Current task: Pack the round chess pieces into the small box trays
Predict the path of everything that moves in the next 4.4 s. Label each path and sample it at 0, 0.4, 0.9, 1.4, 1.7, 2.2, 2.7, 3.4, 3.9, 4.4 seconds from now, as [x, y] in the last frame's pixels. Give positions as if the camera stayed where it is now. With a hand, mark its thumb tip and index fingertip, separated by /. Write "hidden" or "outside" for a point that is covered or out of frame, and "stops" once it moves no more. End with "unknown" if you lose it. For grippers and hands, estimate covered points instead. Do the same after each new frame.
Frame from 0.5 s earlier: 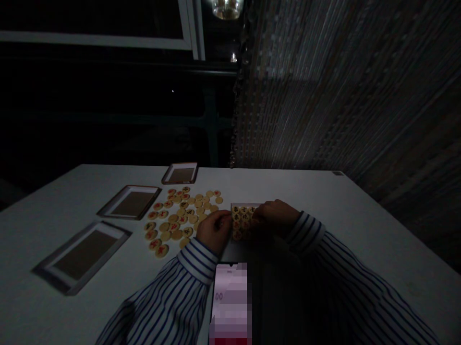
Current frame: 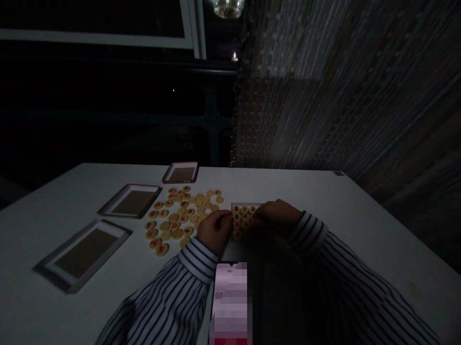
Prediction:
left hand: [230, 218]/[231, 214] [230, 218]/[232, 215] [231, 218]/[233, 216] [231, 218]/[233, 216] [229, 217]/[231, 215] [228, 216]/[230, 213] [230, 218]/[232, 215] [227, 219]/[231, 217] [194, 228]/[200, 223] [137, 243]/[144, 239]
right hand: [259, 224]/[256, 220] [258, 225]/[260, 225] [257, 225]/[260, 225] [257, 224]/[259, 225] [265, 213]/[260, 212] [266, 206]/[263, 203] [263, 211]/[259, 207] [261, 214]/[257, 212] [249, 217]/[243, 215] [234, 224]/[228, 224]

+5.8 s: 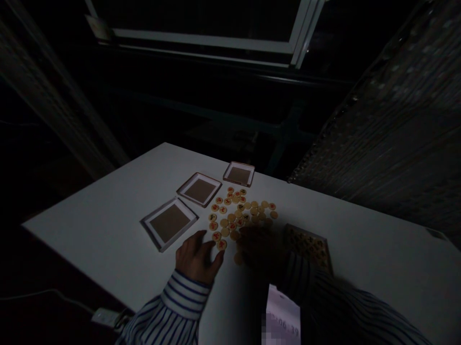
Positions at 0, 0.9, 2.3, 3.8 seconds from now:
round wooden chess piece with red character: [222, 245] [222, 245] [221, 247] [259, 247]
left hand: [219, 251]/[214, 243] [220, 251]/[215, 242] [221, 250]/[218, 240] [258, 253]/[256, 242]
right hand: [244, 251]/[238, 241] [238, 252]/[232, 242] [243, 260]/[236, 248] [287, 257]/[276, 238]

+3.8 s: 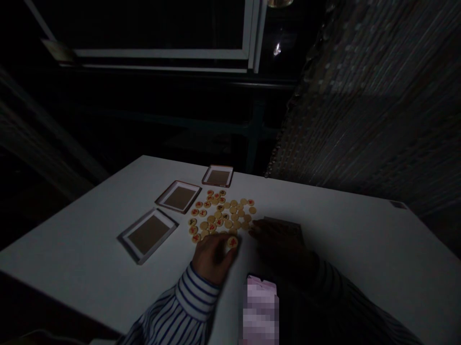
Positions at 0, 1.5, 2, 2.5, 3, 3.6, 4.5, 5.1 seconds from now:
round wooden chess piece with red character: [233, 242] [270, 231] [272, 229] hidden hidden hidden hidden hidden
left hand: [233, 248]/[232, 238] [270, 232]/[270, 223] [272, 231]/[271, 223] [274, 239]/[276, 228] [276, 239]/[280, 232] [275, 234]/[278, 232] [272, 231]/[272, 230] [264, 235]/[266, 228]
right hand: [260, 247]/[250, 231] [294, 236]/[280, 222] [299, 232]/[285, 221] [290, 235]/[280, 224] [286, 241]/[279, 233] [284, 248]/[275, 232] [285, 243]/[280, 228] [302, 243]/[294, 232]

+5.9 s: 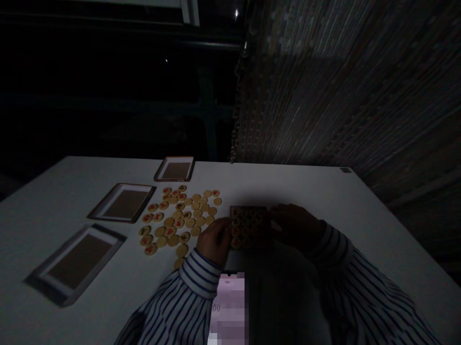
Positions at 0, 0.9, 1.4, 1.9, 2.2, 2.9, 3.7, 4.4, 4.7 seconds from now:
left hand: [228, 230]/[233, 221] [228, 231]/[234, 222] [228, 231]/[233, 223] [229, 230]/[233, 224] [228, 231]/[233, 224] [229, 230]/[234, 224] [228, 238]/[230, 226] [230, 252]/[232, 232] [229, 251]/[233, 228]
right hand: [269, 229]/[265, 221] [268, 231]/[267, 228] [268, 231]/[267, 228] [268, 233]/[268, 232] [268, 233]/[268, 231] [267, 234]/[268, 232] [281, 238]/[271, 222] [269, 253]/[259, 241] [267, 248]/[258, 235]

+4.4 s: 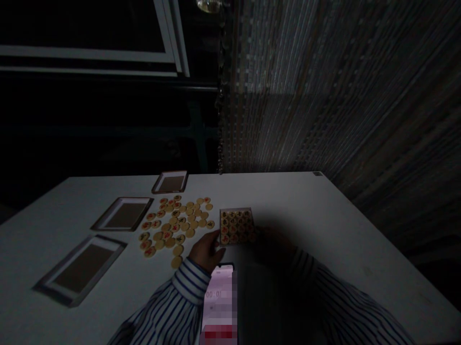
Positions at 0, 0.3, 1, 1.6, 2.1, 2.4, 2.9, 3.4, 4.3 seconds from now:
left hand: [220, 249]/[221, 231] [219, 248]/[223, 228] [219, 244]/[223, 228] [216, 249]/[219, 238] [189, 246]/[192, 239] [170, 240]/[172, 231] [176, 229]/[173, 224] [176, 230]/[175, 226] [174, 227]/[173, 219]
right hand: [253, 244]/[245, 236] [251, 240]/[244, 231] [251, 236]/[244, 229] [256, 235]/[254, 224] [247, 231]/[242, 229] [231, 228]/[230, 227] [201, 231]/[197, 225] [190, 232]/[184, 223] [191, 229]/[185, 219]

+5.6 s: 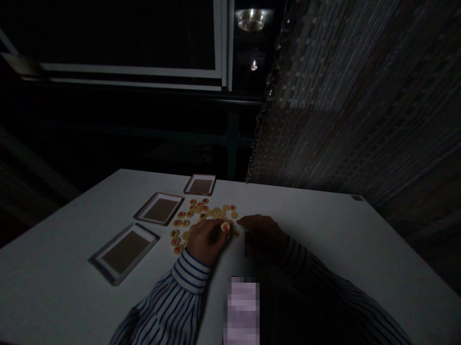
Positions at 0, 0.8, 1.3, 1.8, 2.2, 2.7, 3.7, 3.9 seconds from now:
round wooden chess piece with red character: [225, 227] [246, 224] [252, 227] [257, 229] [255, 230] [256, 229] [255, 231] hidden
left hand: [227, 230]/[225, 223] [247, 228]/[246, 220] [252, 231]/[252, 221] [253, 234]/[254, 227] [253, 236]/[252, 228] [253, 236]/[252, 228] [253, 235]/[254, 231] [254, 236]/[255, 234]
right hand: [247, 234]/[236, 223] [268, 231]/[260, 220] [274, 229]/[265, 218] [266, 231]/[260, 226] [267, 232]/[262, 227] [267, 232]/[262, 227] [265, 239]/[259, 233] [263, 243]/[258, 233]

